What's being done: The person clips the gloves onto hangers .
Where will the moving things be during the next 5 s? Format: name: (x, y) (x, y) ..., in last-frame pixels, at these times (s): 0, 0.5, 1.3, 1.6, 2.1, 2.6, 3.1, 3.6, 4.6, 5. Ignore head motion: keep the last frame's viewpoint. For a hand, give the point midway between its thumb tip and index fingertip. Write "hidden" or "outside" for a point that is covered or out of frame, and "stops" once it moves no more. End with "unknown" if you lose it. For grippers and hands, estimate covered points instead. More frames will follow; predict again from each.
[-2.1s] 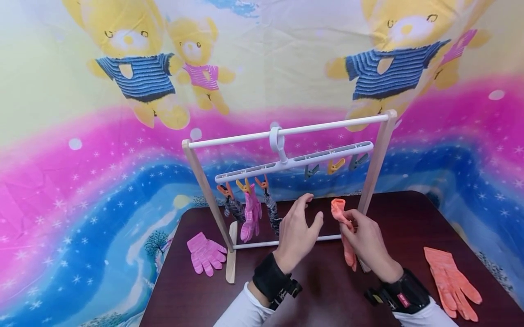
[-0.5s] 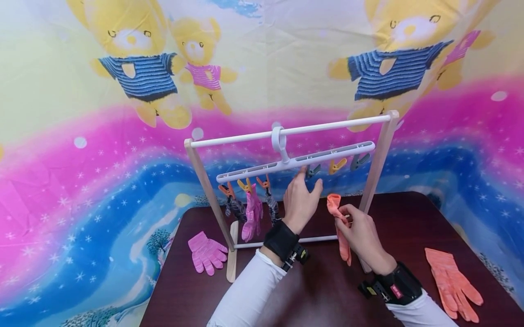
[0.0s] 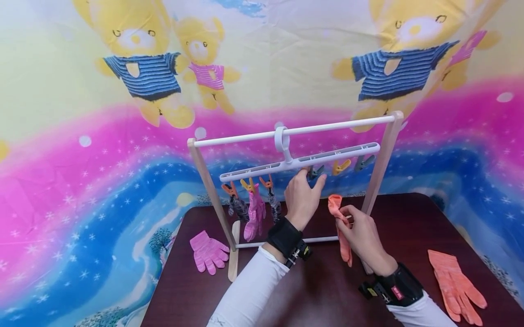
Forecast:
orange glove: (341, 227) (342, 227) (340, 223) (340, 222) (337, 218) (336, 215) (332, 217) (330, 216) (328, 213) (328, 212)
left hand: (323, 171) (328, 176) (327, 179) (326, 181) (324, 180) (322, 179) stops
right hand: (341, 218) (341, 217) (340, 214) (339, 212) (335, 208) (334, 206) (330, 206) (327, 204) (327, 198) (327, 197)

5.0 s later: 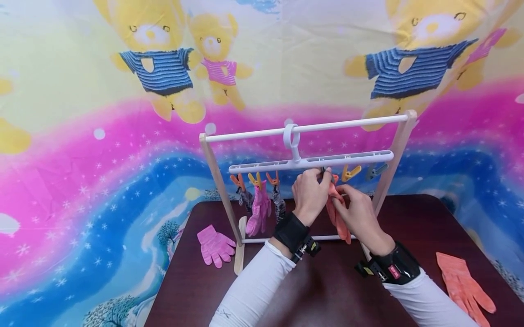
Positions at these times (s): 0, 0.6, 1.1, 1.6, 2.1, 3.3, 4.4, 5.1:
orange glove: (337, 210) (336, 209) (335, 210) (334, 210) (334, 210) (334, 212) (324, 208) (316, 207)
left hand: (330, 178) (332, 178) (332, 178) (331, 180) (331, 180) (332, 181) (326, 180) (318, 191)
right hand: (336, 195) (336, 195) (335, 195) (334, 194) (333, 194) (333, 196) (330, 200) (334, 209)

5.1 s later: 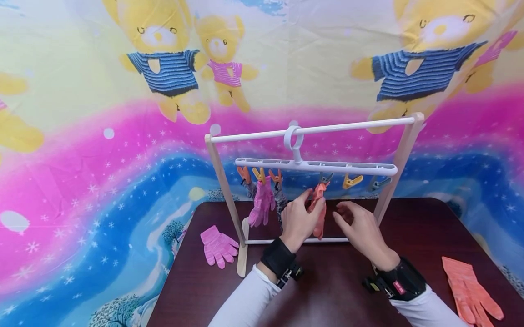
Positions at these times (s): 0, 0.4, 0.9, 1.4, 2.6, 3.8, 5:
left hand: (322, 193) (319, 200) (316, 216) (312, 228) (323, 251) (352, 268) (368, 280)
right hand: (338, 212) (342, 217) (345, 226) (343, 236) (351, 252) (389, 252) (421, 260)

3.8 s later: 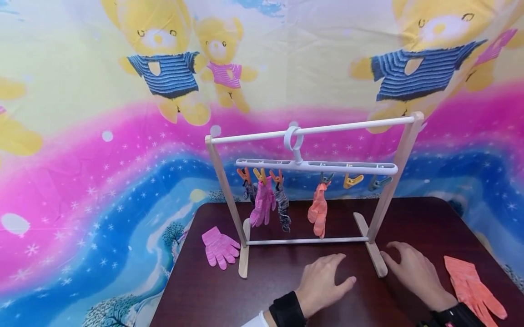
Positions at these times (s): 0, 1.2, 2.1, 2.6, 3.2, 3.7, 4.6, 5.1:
left hand: (354, 268) (370, 279) (366, 278) (349, 264) (328, 253) (303, 247) (263, 246) (240, 239)
right hand: (390, 251) (422, 259) (420, 260) (402, 255) (381, 255) (362, 258) (331, 262) (310, 264)

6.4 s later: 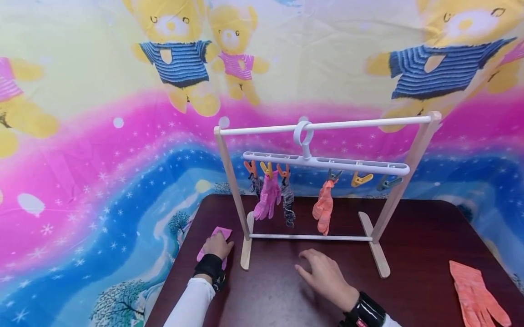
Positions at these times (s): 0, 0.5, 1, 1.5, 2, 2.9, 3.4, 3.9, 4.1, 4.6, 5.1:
pink glove: (217, 243) (216, 246) (222, 254) (222, 252) (227, 252) (252, 256) (281, 261) (311, 265) (317, 261) (325, 251) (330, 247)
left hand: (229, 242) (222, 243) (223, 243) (221, 242) (227, 243) (251, 250) (281, 257) (312, 263) (318, 258) (328, 249) (332, 244)
right hand: (300, 263) (300, 263) (302, 260) (303, 257) (306, 251) (325, 241) (336, 232) (346, 221) (349, 217) (352, 205) (354, 195)

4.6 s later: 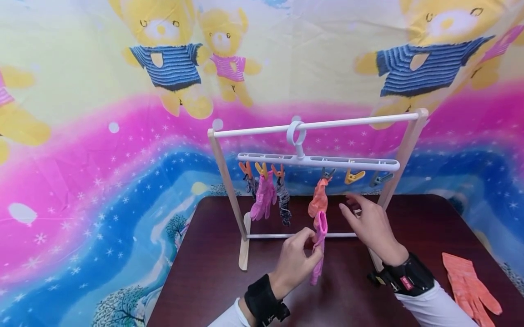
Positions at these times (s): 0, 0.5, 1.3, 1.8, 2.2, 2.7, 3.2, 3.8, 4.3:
pink glove: (319, 247) (324, 242) (330, 235) (331, 231) (333, 227) (335, 222) (336, 216) (336, 212) (337, 211)
left hand: (323, 245) (328, 241) (334, 234) (334, 231) (338, 227) (340, 220) (340, 215) (340, 208) (341, 205)
right hand: (346, 201) (347, 192) (352, 176) (354, 175) (355, 173) (354, 175) (356, 179) stops

